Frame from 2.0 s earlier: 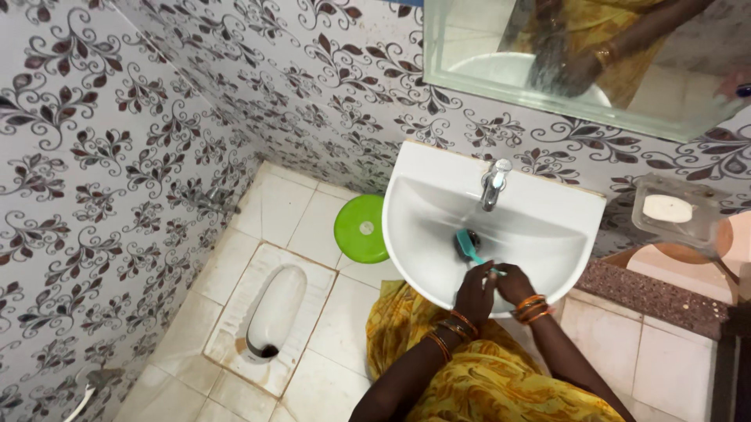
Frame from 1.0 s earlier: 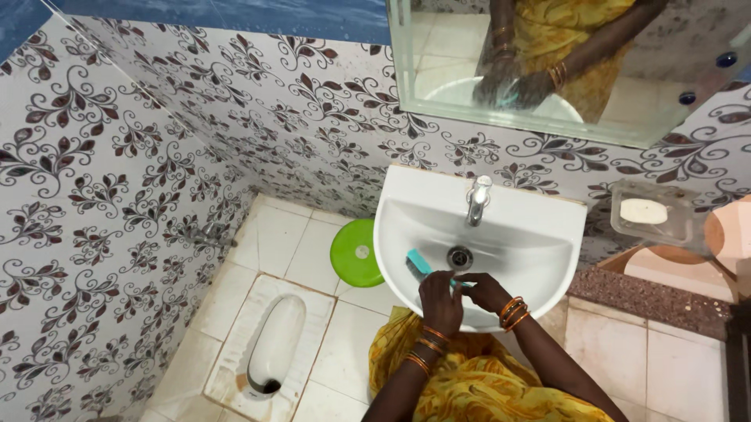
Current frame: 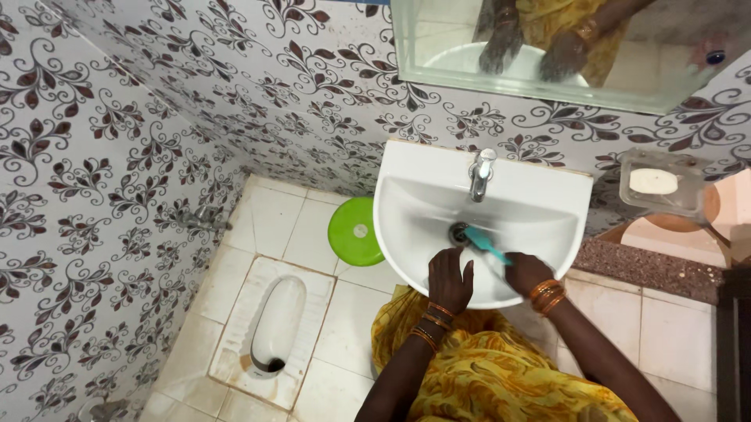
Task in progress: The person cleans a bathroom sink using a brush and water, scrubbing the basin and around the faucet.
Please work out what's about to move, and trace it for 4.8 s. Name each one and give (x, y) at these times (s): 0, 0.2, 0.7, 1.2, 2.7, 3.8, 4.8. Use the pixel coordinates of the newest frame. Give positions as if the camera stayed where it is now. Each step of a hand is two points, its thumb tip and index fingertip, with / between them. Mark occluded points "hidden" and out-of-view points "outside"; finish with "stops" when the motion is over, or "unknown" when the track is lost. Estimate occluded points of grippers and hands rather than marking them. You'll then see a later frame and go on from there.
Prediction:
teal scrub brush: (496, 252) (510, 266) (483, 274) (481, 278) (505, 265) (486, 277) (466, 283)
left hand: (472, 264)/(461, 246) (476, 271)/(467, 252) (488, 282)/(494, 271) (483, 295)/(488, 281) (499, 277)/(509, 266) (490, 280)/(490, 275) (479, 284)/(476, 280)
right hand: (504, 266)/(500, 261) (522, 278)/(522, 273) (486, 294)/(490, 273) (484, 298)/(484, 279) (489, 291)/(488, 277) (504, 291)/(501, 277) (501, 300)/(497, 284)

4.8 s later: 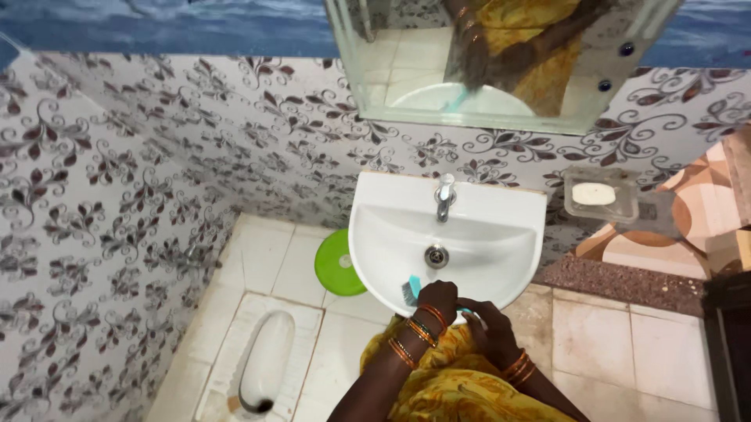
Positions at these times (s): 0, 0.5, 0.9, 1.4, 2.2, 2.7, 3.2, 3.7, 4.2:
teal scrub brush: (435, 299) (430, 295) (423, 291) (416, 285) (403, 286) (397, 285) (397, 284) (396, 269) (389, 251)
left hand: (452, 300)/(448, 296) (451, 307)/(448, 299) (450, 299)/(445, 296) (450, 297)/(437, 293) (440, 303)/(429, 297) (437, 308)/(422, 299) (442, 307)/(421, 295) (435, 288)/(420, 279) (419, 275)/(411, 268)
right hand: (466, 313)/(460, 297) (462, 314)/(458, 300) (458, 312)/(454, 296) (449, 311)/(445, 295) (438, 321)/(432, 304) (429, 327)/(428, 308) (427, 325)/(424, 306) (425, 306)/(422, 290) (409, 292)/(410, 276)

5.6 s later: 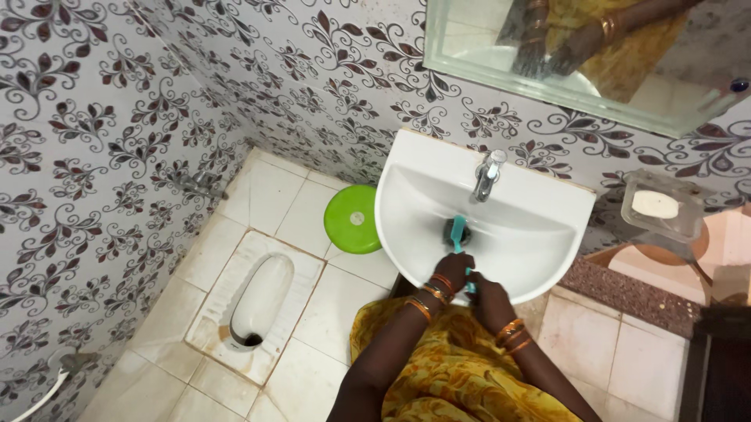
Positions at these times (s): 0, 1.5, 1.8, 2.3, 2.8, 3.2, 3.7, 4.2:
teal scrub brush: (461, 253) (473, 253) (474, 255) (471, 258) (454, 255) (470, 261) (448, 248) (508, 276)
left hand: (472, 271)/(473, 266) (480, 265)/(478, 256) (479, 271)/(482, 263) (474, 272)/(476, 266) (453, 263)/(459, 260) (473, 275)/(478, 270) (449, 260)/(451, 257) (504, 293)/(506, 280)
right hand: (474, 294)/(471, 277) (488, 306)/(492, 292) (503, 301)/(506, 291) (495, 306)/(496, 294) (514, 301)/(516, 291) (513, 301)/(514, 291) (517, 296)/(518, 287) (517, 295)/(519, 284)

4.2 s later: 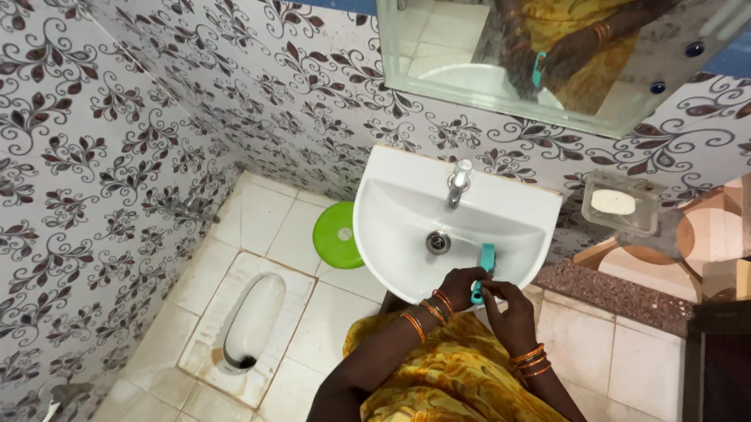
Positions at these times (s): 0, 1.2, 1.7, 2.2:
teal scrub brush: (482, 274) (409, 250) (434, 263) (478, 281)
left hand: (479, 291)/(480, 278) (413, 268)/(417, 266) (443, 274)/(443, 268) (478, 298)/(478, 290)

